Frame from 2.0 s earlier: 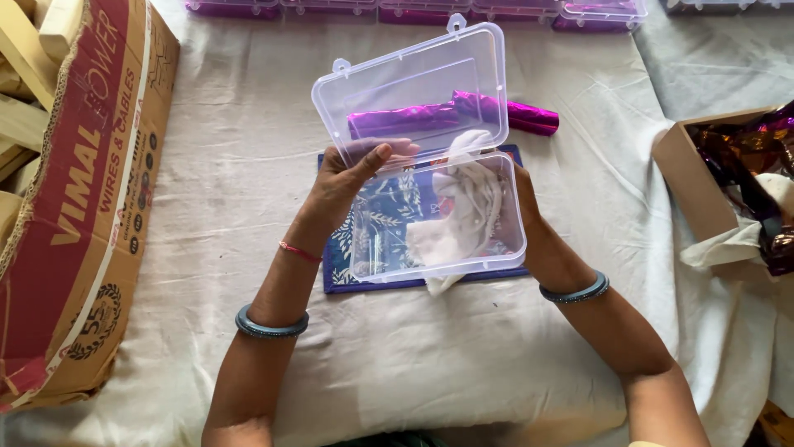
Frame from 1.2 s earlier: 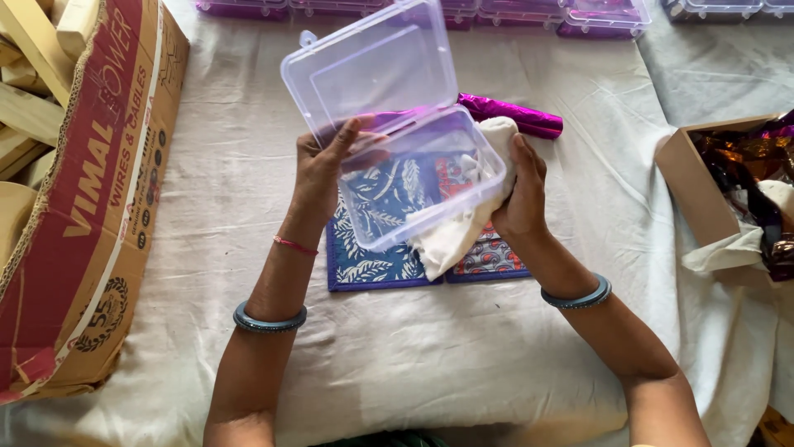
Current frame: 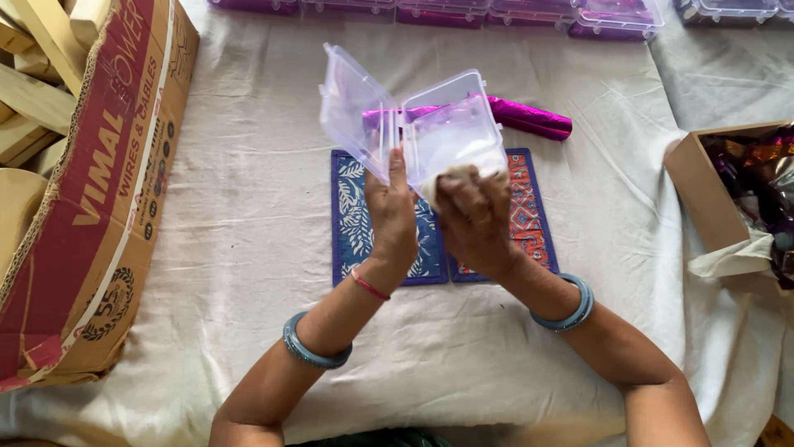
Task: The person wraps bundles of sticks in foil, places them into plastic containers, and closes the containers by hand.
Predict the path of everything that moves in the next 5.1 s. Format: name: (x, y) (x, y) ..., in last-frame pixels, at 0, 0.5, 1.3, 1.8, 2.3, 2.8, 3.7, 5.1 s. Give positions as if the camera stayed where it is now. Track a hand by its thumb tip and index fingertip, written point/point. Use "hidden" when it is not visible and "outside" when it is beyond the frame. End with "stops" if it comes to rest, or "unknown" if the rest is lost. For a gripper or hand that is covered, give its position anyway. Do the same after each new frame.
clear plastic container with hinged lid: (422, 130) (448, 131) (442, 125) (461, 132) (475, 205) (475, 212) (483, 213) (463, 218)
white wiping cloth: (449, 184) (433, 216) (450, 200) (547, 225) (562, 230) (529, 157) (479, 139) (584, 267)
left hand: (391, 151)/(403, 141) (391, 146)/(403, 122) (397, 147)/(408, 128) (415, 137)/(425, 115) (437, 172)/(448, 164) (427, 163)/(441, 154) (436, 173)/(443, 169) (415, 178)/(424, 166)
right hand: (443, 206)/(436, 189) (432, 231)/(418, 225) (458, 194)/(476, 169) (572, 203)/(564, 183) (569, 242)/(579, 218) (544, 171)/(550, 147) (476, 151)/(488, 134) (597, 273)/(596, 263)

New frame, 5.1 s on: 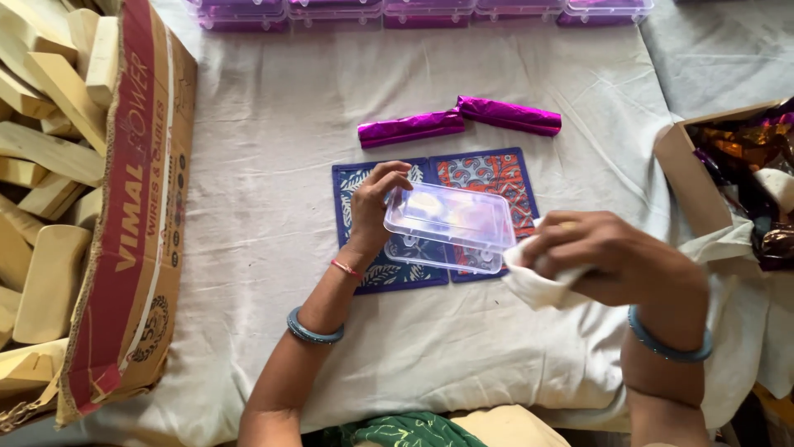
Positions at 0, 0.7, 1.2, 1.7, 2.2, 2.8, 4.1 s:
clear plastic container with hinged lid: (449, 226) (453, 222) (450, 219) (472, 214) (448, 220) (450, 215) (452, 211)
white wiping cloth: (541, 276) (427, 205) (486, 215) (396, 216) (498, 232) (523, 190) (604, 187)
left hand: (405, 192)/(412, 183) (414, 207)/(402, 161) (403, 209)/(395, 157) (412, 213)/(389, 156) (402, 209)/(401, 159) (414, 198)/(405, 168) (416, 204)/(396, 165)
right hand: (552, 280)/(549, 272) (417, 217)/(419, 195) (486, 216)/(495, 204) (406, 213)/(408, 198) (505, 234)/(499, 215) (521, 205)/(523, 182) (507, 220)/(493, 185)

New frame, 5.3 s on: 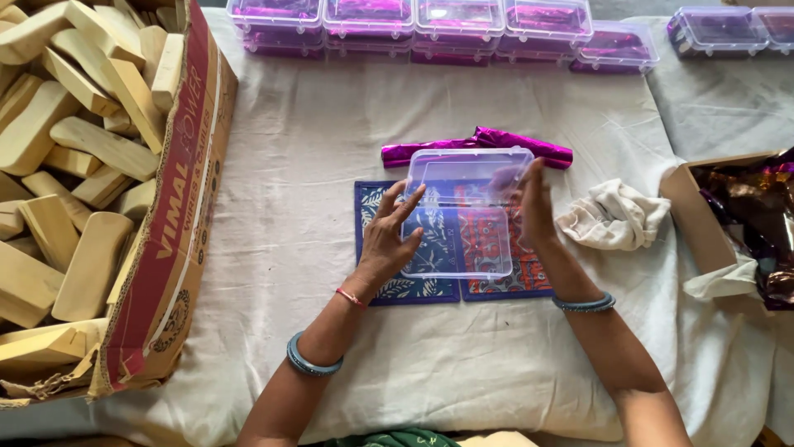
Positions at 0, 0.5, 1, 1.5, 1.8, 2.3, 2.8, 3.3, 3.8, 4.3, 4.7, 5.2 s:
clear plastic container with hinged lid: (462, 221) (450, 214) (448, 213) (447, 212) (447, 214) (448, 212) (450, 218) (451, 212) (453, 217) (455, 224) stops
magenta foil-wrapped bundle: (431, 151) (431, 151) (426, 155) (449, 116) (550, 120) (443, 228) (443, 229) (444, 226) (452, 222) (449, 216) stops
left hand: (422, 231)/(423, 185) (401, 231)/(409, 181) (400, 230)/(406, 179) (400, 228)/(405, 178) (396, 217)/(404, 179) (395, 208)/(401, 180) (421, 231)/(413, 211) (417, 229)/(407, 222) (417, 227)/(407, 218) (412, 221)/(409, 210) (413, 225)/(408, 216) (412, 228)/(420, 213)
right hand: (529, 162)/(502, 173) (456, 143)/(449, 130) (447, 160)/(447, 142) (468, 132)/(469, 117) (568, 142)/(572, 123) (465, 235)/(465, 214) (460, 237)/(461, 216) (461, 234)/(460, 211) (492, 223)/(489, 204) (485, 215)/(482, 206) (484, 215)/(481, 208) (483, 223)/(486, 213)

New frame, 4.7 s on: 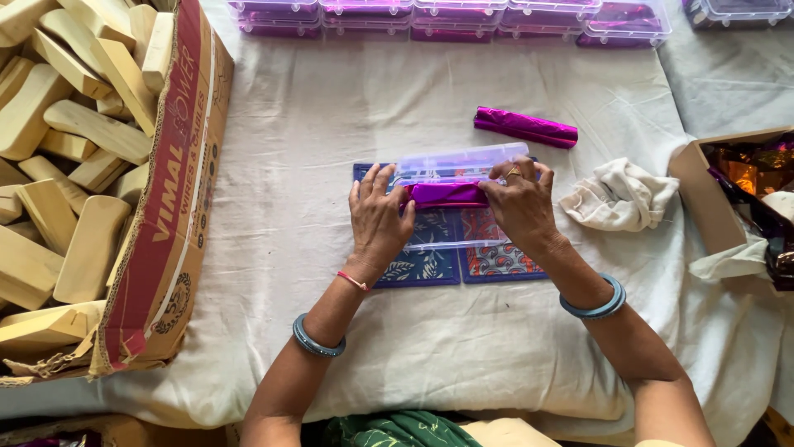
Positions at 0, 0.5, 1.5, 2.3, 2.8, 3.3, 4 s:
clear plastic container with hinged lid: (457, 202) (456, 206) (451, 194) stops
magenta foil-wrapped bundle: (526, 127) (526, 127) (522, 124) (538, 125) (439, 229) (444, 229) (451, 223)
left hand: (412, 204)/(407, 194) (411, 207)/(419, 192) (413, 202)/(406, 164) (407, 196)/(393, 163) (390, 185)/(394, 170) (416, 232)/(412, 226) (411, 225)/(407, 226)
right hand: (485, 193)/(482, 185) (484, 200)/(487, 191) (544, 136)/(545, 127) (549, 142)/(553, 130) (467, 229)/(460, 212) (461, 232)/(457, 216) (490, 223)/(491, 216)

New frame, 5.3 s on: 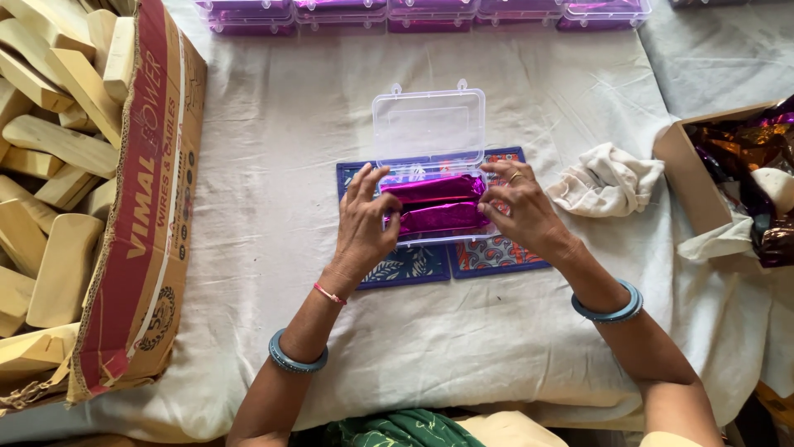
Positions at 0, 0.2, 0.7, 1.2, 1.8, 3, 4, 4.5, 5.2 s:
clear plastic container with hinged lid: (434, 184) (435, 183) (435, 183) (436, 184) (440, 206) (431, 197) (430, 190) (433, 183) (431, 183)
magenta foil-wrapped bundle: (432, 190) (432, 190) (433, 189) (435, 190) (435, 190) (427, 181) (425, 175) (426, 168) (423, 168)
magenta foil-wrapped bundle: (440, 219) (442, 218) (439, 218) (439, 219) (439, 219) (433, 209) (431, 204) (436, 197) (431, 197)
left hand: (397, 217)/(397, 214) (397, 210)/(394, 192) (407, 213)/(393, 201) (380, 185)/(374, 166) (368, 184)/(383, 163) (390, 197)/(373, 166) (384, 193)/(364, 164) (391, 192)/(371, 170) (375, 186)/(367, 166)
right hand: (480, 210)/(483, 203) (480, 200)/(481, 183) (471, 204)/(476, 189) (490, 178)/(498, 143) (508, 171)/(491, 183) (469, 214)/(473, 196) (480, 194)/(474, 176) (495, 186)/(486, 170) (485, 190)/(474, 184)

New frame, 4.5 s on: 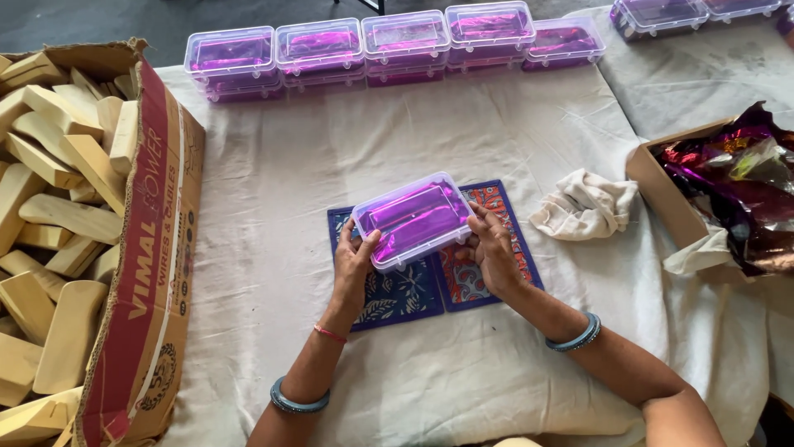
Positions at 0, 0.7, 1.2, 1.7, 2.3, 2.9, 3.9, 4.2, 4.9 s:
clear plastic container with hinged lid: (413, 221) (410, 221) (416, 218) (514, 105) (588, 31) (565, 23) (555, 18) stops
white wiping cloth: (584, 207) (584, 207) (584, 207) (584, 207) (584, 207) (584, 207) (584, 207) (563, 208) (477, 203)
magenta foil-wrapped bundle: (407, 207) (404, 208) (408, 205) (513, 93) (591, 20) (564, 15) hidden hidden hidden
magenta foil-wrapped bundle: (418, 233) (414, 234) (418, 232) (514, 116) (586, 37) (567, 29) hidden hidden hidden
left hand: (376, 233)/(358, 213) (360, 229)/(354, 211) (365, 228)/(357, 210) (382, 233)/(377, 213) (382, 244)/(383, 227) (382, 247)/(384, 232) (381, 241)/(381, 225) (387, 247)/(387, 232) (385, 250)/(384, 235)
right hand: (473, 218)/(464, 204) (464, 223)/(455, 218) (463, 222)/(459, 214) (560, 127)/(555, 130) (624, 38)/(626, 48) (596, 37)/(617, 28) (506, 158)/(514, 126) (544, 221)/(561, 191) (479, 203)/(474, 184)

